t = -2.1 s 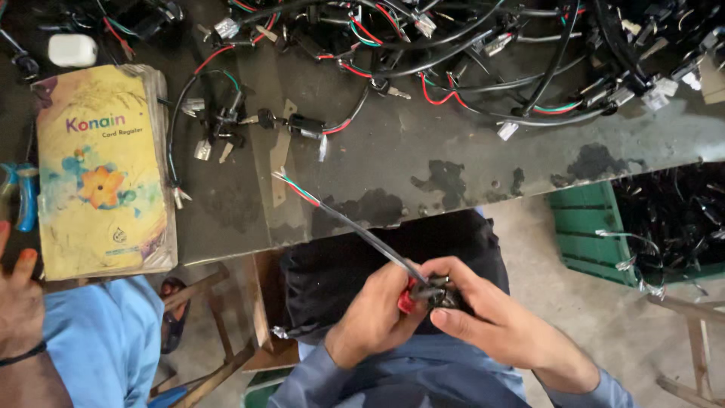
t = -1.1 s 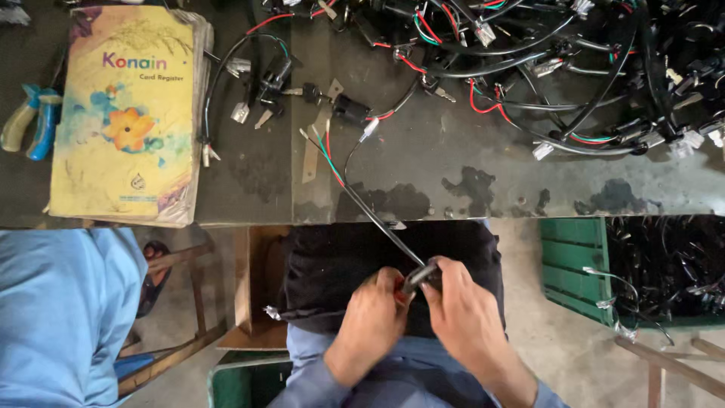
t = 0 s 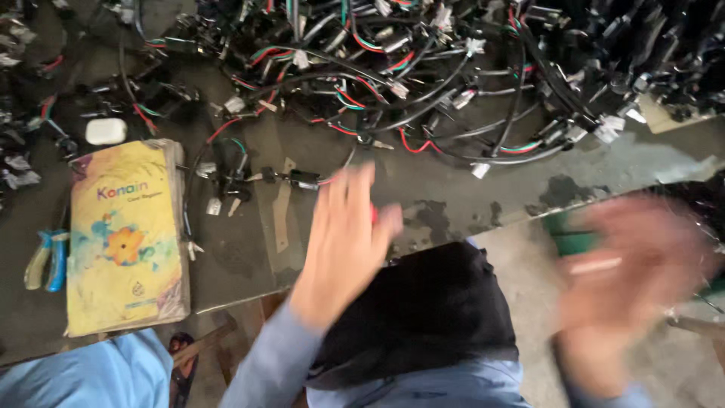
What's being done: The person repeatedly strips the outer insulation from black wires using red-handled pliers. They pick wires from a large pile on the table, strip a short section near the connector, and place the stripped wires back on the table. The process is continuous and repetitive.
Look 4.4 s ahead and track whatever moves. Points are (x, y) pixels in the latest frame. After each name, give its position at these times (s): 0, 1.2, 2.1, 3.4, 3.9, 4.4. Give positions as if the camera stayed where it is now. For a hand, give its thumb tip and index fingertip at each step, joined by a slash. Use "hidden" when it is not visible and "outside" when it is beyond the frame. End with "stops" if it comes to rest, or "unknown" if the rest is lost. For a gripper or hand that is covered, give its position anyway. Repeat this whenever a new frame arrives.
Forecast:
red-handled pliers: (373, 215) (368, 176) (368, 176) (368, 176) (364, 167) (363, 182)
black wire with key switch: hidden (402, 268) (327, 276) (319, 283) (404, 229) (382, 210)
left hand: (390, 220)/(367, 174) (385, 316)/(394, 327) (371, 309)/(354, 291) (373, 320)/(377, 309) (384, 204)/(353, 155) (373, 202)/(358, 173)
right hand: (653, 275)/(622, 233) (425, 293)/(406, 295) (382, 327)/(381, 306) (386, 332)/(388, 327) (411, 286)/(415, 258) (393, 277)/(396, 252)

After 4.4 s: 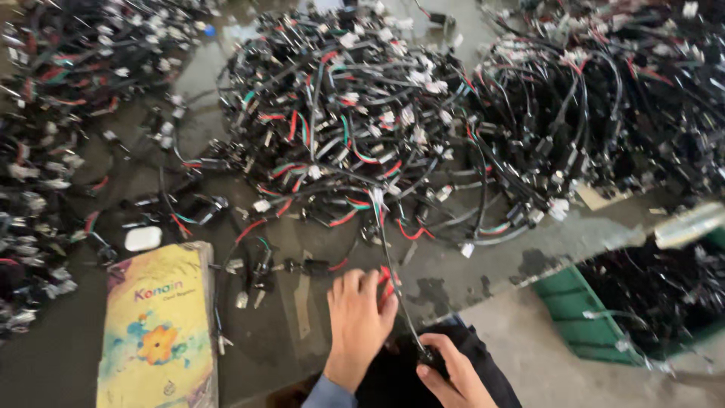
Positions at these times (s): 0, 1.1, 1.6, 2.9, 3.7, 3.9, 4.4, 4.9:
red-handled pliers: (387, 281) (402, 282) (437, 382) (442, 393) (460, 390) (449, 402) (408, 292) (401, 290)
black wire with key switch: (402, 304) (424, 264) (419, 311) (412, 330) (404, 377) (410, 353) hidden hidden
stacked pile of black wired switches: (623, 102) (623, 102) (623, 102) (623, 102) (623, 102) (623, 102) (623, 102) (654, 146)
left hand: (395, 297)/(379, 273) (401, 302)/(382, 276) (450, 400)/(439, 391) outside/(434, 401) (460, 401)/(448, 376) outside (416, 303)/(388, 284) (408, 304)/(383, 286)
right hand: (422, 370)/(420, 344) (439, 302)/(441, 280) (470, 364)/(455, 337) (462, 376)/(452, 352) outside/(487, 391) (455, 405)/(459, 381) (536, 282)/(556, 246) (537, 158)/(562, 117)

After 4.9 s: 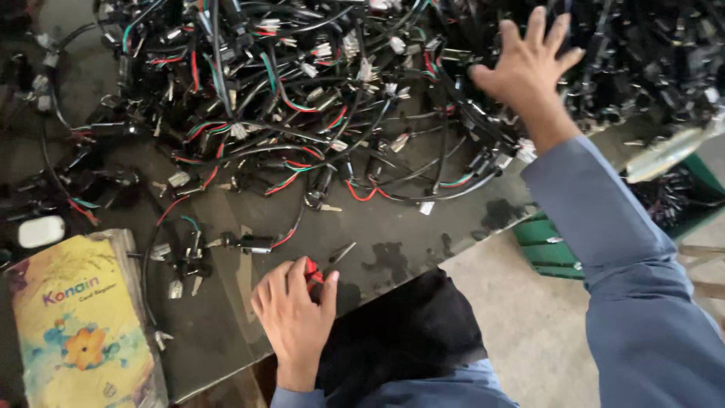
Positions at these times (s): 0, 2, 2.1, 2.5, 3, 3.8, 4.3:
red-handled pliers: (315, 272) (312, 257) (309, 261) (311, 260) (312, 253) (307, 254) (309, 272)
stacked pile of black wired switches: (612, 57) (628, 34) (615, 33) (598, 26) (568, 31) (560, 42) (560, 42)
bunch of black wired switches: (476, 142) (476, 142) (476, 142) (476, 142) (476, 142) (467, 111) (393, 160)
left hand: (333, 274)/(302, 259) (323, 272)/(293, 264) (318, 274)/(288, 264) (321, 275)/(291, 265) (324, 271)/(293, 263) (327, 267)/(296, 253) (333, 277)/(300, 260)
right hand: (479, 76)/(511, 15) (685, 28)/(721, 13) (657, 36)/outside (588, 56)/outside (595, 43)/(641, 14) (457, 95)/(458, 86) (395, 213)/(379, 110)

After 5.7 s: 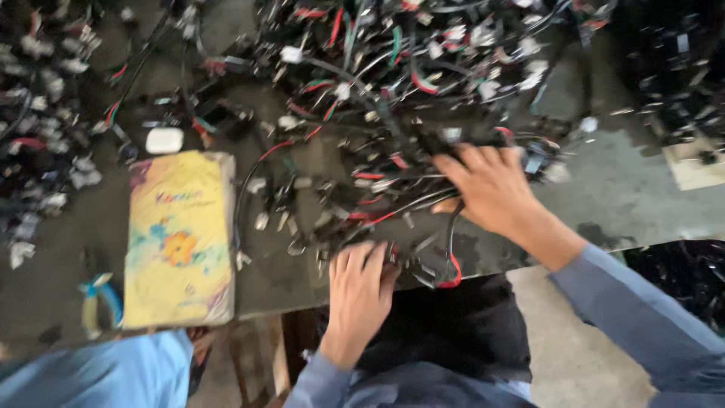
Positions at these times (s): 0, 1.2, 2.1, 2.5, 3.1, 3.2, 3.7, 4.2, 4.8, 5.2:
red-handled pliers: (392, 258) (397, 231) (397, 231) (397, 231) (397, 231) (397, 231) (386, 242) (365, 234) (408, 249) (408, 244)
black wire with key switch: hidden hidden hidden hidden hidden hidden hidden hidden (423, 78) (471, 293)
bunch of black wired switches: (419, 181) (431, 160) (464, 160) (452, 168) (452, 168) (452, 168) (445, 180) (417, 176) stops
tangled bundle of black wires: (397, 40) (397, 40) outside outside outside (489, 56) (403, 103) stops
left hand: (396, 268)/(385, 244) (289, 123)/(257, 88) outside (428, 16)/outside (483, 11)/outside (511, 107)/(532, 12) (392, 265)/(378, 228) (375, 246)/(358, 223) (415, 257)/(394, 227) (414, 309)/(419, 302)
right hand: (439, 209)/(441, 159) (435, 179)/(450, 132) (440, 197)/(451, 157) (441, 199)/(451, 157) (436, 202)/(448, 158) (435, 200)/(454, 156) (431, 225)/(456, 174) (472, 153)/(464, 147) (415, 100)/(424, 93) (519, 303)/(497, 270)

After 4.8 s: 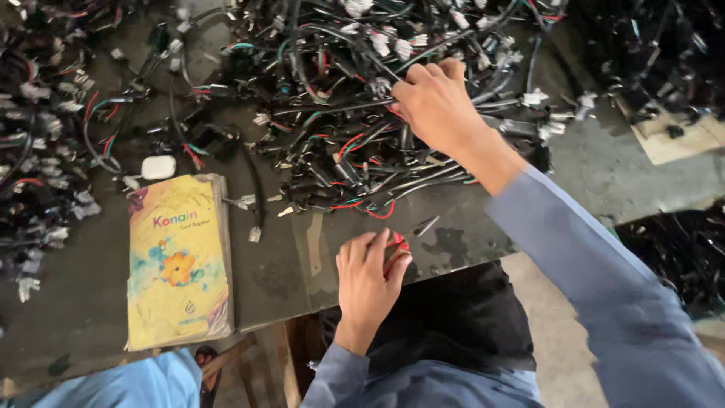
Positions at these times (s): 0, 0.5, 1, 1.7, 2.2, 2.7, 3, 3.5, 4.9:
black wire with key switch: (399, 86) (457, 280) (447, 297) (373, 286) (387, 301) (369, 303) (372, 335) (364, 312) (343, 290)
left hand: (407, 254)/(385, 226) (407, 302)/(412, 295) (443, 310)/(437, 312) (417, 306)/(402, 279) (428, 322)/(415, 307) (443, 326)/(444, 302) (434, 337)/(431, 299) (428, 323)/(431, 312) (352, 289)/(375, 306)
right hand: (394, 107)/(401, 100) (498, 284)/(477, 256) (478, 249)/(461, 261) (441, 336)/(433, 320) (430, 341)/(433, 306) (434, 326)/(432, 310) (442, 327)/(442, 311) (433, 330)/(440, 317) (433, 350)/(431, 332)

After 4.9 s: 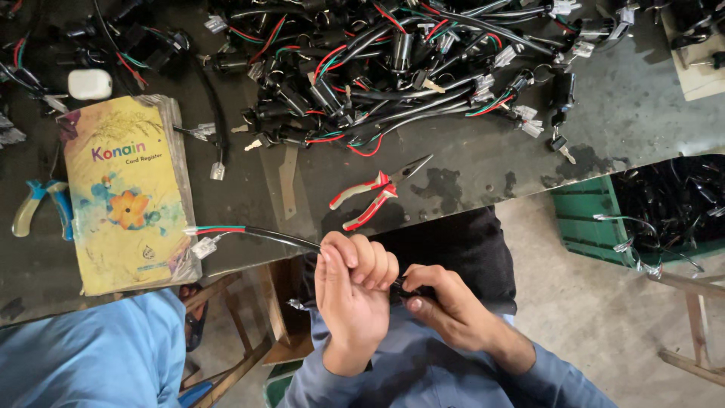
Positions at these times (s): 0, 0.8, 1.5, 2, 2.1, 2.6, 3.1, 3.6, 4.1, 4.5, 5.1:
red-handled pliers: (381, 189) (403, 291) (407, 278) (408, 277) (409, 270) (424, 285) (399, 261) (388, 168) stops
black wire with key switch: (312, 246) (440, 211) (391, 223) (388, 216) (385, 216) (359, 275) (617, 185) hidden hidden hidden hidden
black wire with key switch: hidden hidden hidden hidden hidden hidden hidden (340, 114) (474, 257) (337, 245) (350, 227)
left hand: (322, 250)/(351, 267) (418, 300)/(407, 291) (406, 287)/(398, 275) (413, 286)/(401, 268) (414, 280)/(404, 265) (430, 276)/(424, 260) (408, 268)/(392, 249) (344, 154)/(344, 148) (440, 296)/(436, 273) (346, 271)/(368, 276) (391, 265)/(377, 234)
right hand: (412, 304)/(411, 286) (464, 275)/(455, 254) (429, 269)/(426, 248) (436, 268)/(438, 240) (434, 266)/(439, 241) (447, 319)/(442, 293) (578, 212)/(581, 203) (455, 255)/(462, 236) (527, 215)/(491, 233) (398, 298)/(395, 282) (407, 275)/(403, 255)

